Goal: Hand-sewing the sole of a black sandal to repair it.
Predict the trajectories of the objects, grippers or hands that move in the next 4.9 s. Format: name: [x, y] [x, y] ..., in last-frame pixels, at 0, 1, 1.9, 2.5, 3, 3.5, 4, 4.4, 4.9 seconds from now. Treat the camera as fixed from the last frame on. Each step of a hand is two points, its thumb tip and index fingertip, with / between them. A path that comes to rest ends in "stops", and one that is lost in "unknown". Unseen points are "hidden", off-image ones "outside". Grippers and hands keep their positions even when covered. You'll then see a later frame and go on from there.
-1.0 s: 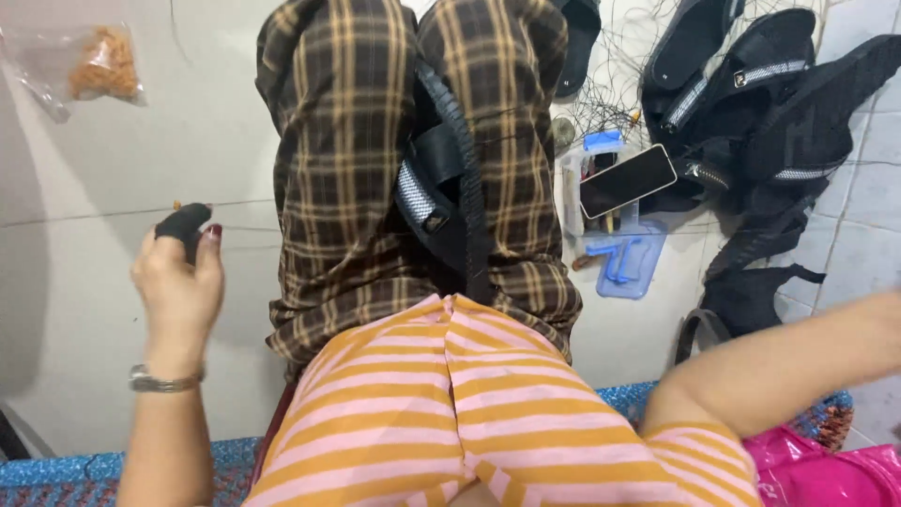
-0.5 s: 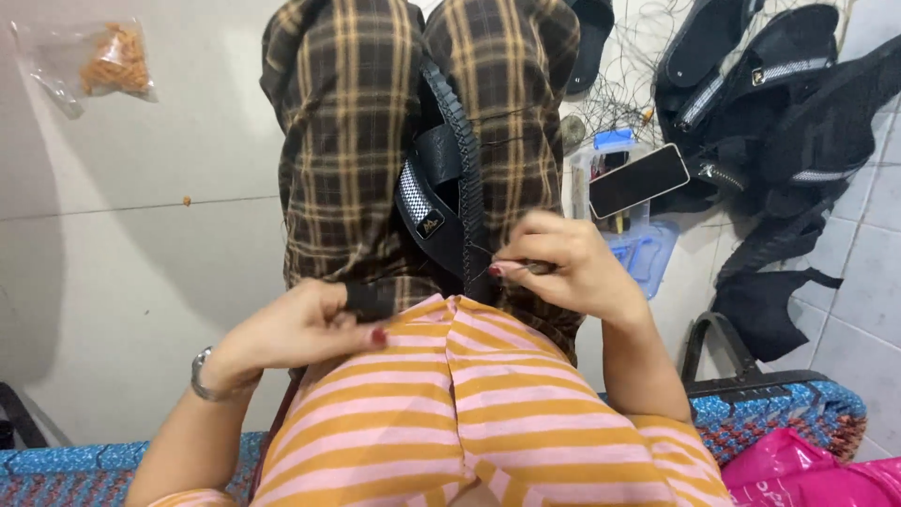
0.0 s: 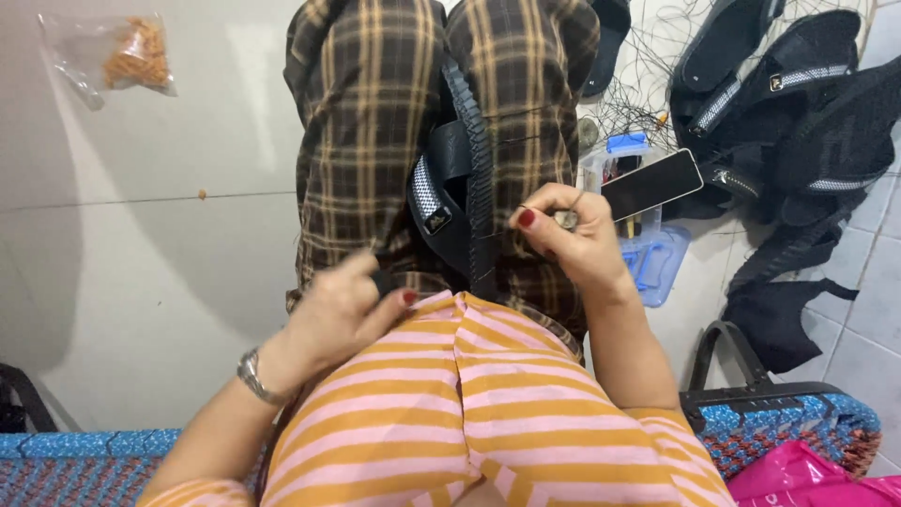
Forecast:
wooden-handled sewing awl: [563, 220] [533, 231] hidden hidden hidden [539, 281] [569, 265] [520, 251] [590, 245]
black sewing thread: [507, 231] hidden hidden hidden hidden hidden hidden [475, 246] [533, 233]
left hand: [404, 293]/[377, 300] [439, 226]/[432, 190] [447, 238]/[442, 218] [423, 263]/[424, 251] [418, 256]/[418, 241] [378, 250]/[372, 229] stops
right hand: [514, 211]/[517, 229] [531, 249]/[485, 225] [516, 264]/[491, 231] [492, 238]/[500, 242] [564, 283]/[544, 256] [491, 302]/[490, 300] [514, 292]/[523, 236] [484, 244]/[488, 238] [577, 239]/[572, 235]

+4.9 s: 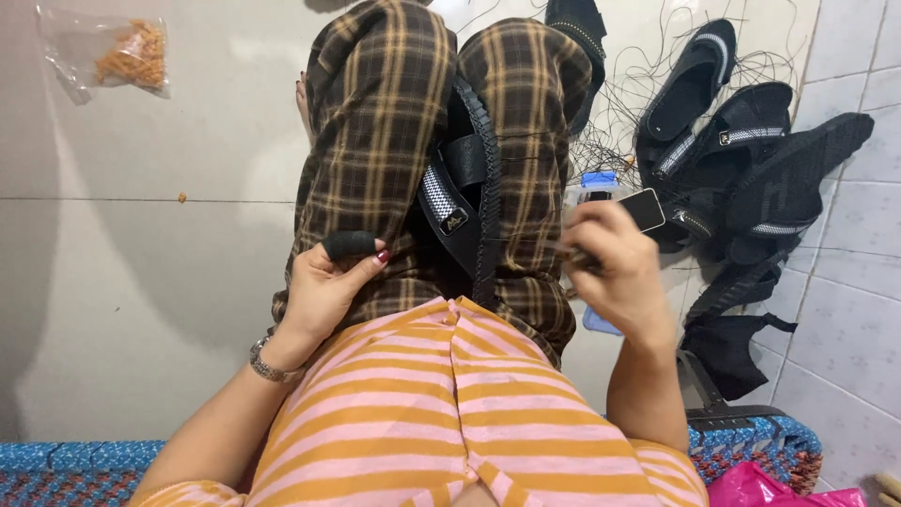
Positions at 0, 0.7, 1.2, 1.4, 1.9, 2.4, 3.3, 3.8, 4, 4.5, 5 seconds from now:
black sandal with patterned strap: [465, 192] [465, 192] [465, 192] [465, 192] [465, 192] [469, 190] [473, 191] [461, 183] [462, 184] [458, 179] [457, 215]
wooden-handled sewing awl: [579, 256] [570, 258] [562, 258] [535, 240] [537, 240] [538, 240] [525, 233] [518, 229] [550, 217] [551, 219] [495, 239]
black sewing thread: [528, 244] [526, 245] [574, 241] [546, 219] hidden hidden hidden hidden hidden hidden hidden
left hand: [383, 256]/[377, 236] [285, 251]/[276, 225] [420, 285]/[411, 270] [398, 296]/[369, 311] [348, 224]/[289, 139] [474, 295]/[452, 157] [488, 286]/[476, 170] [466, 266]/[419, 191] [450, 281]/[429, 238] [429, 281]/[421, 259] [417, 279]/[428, 255]

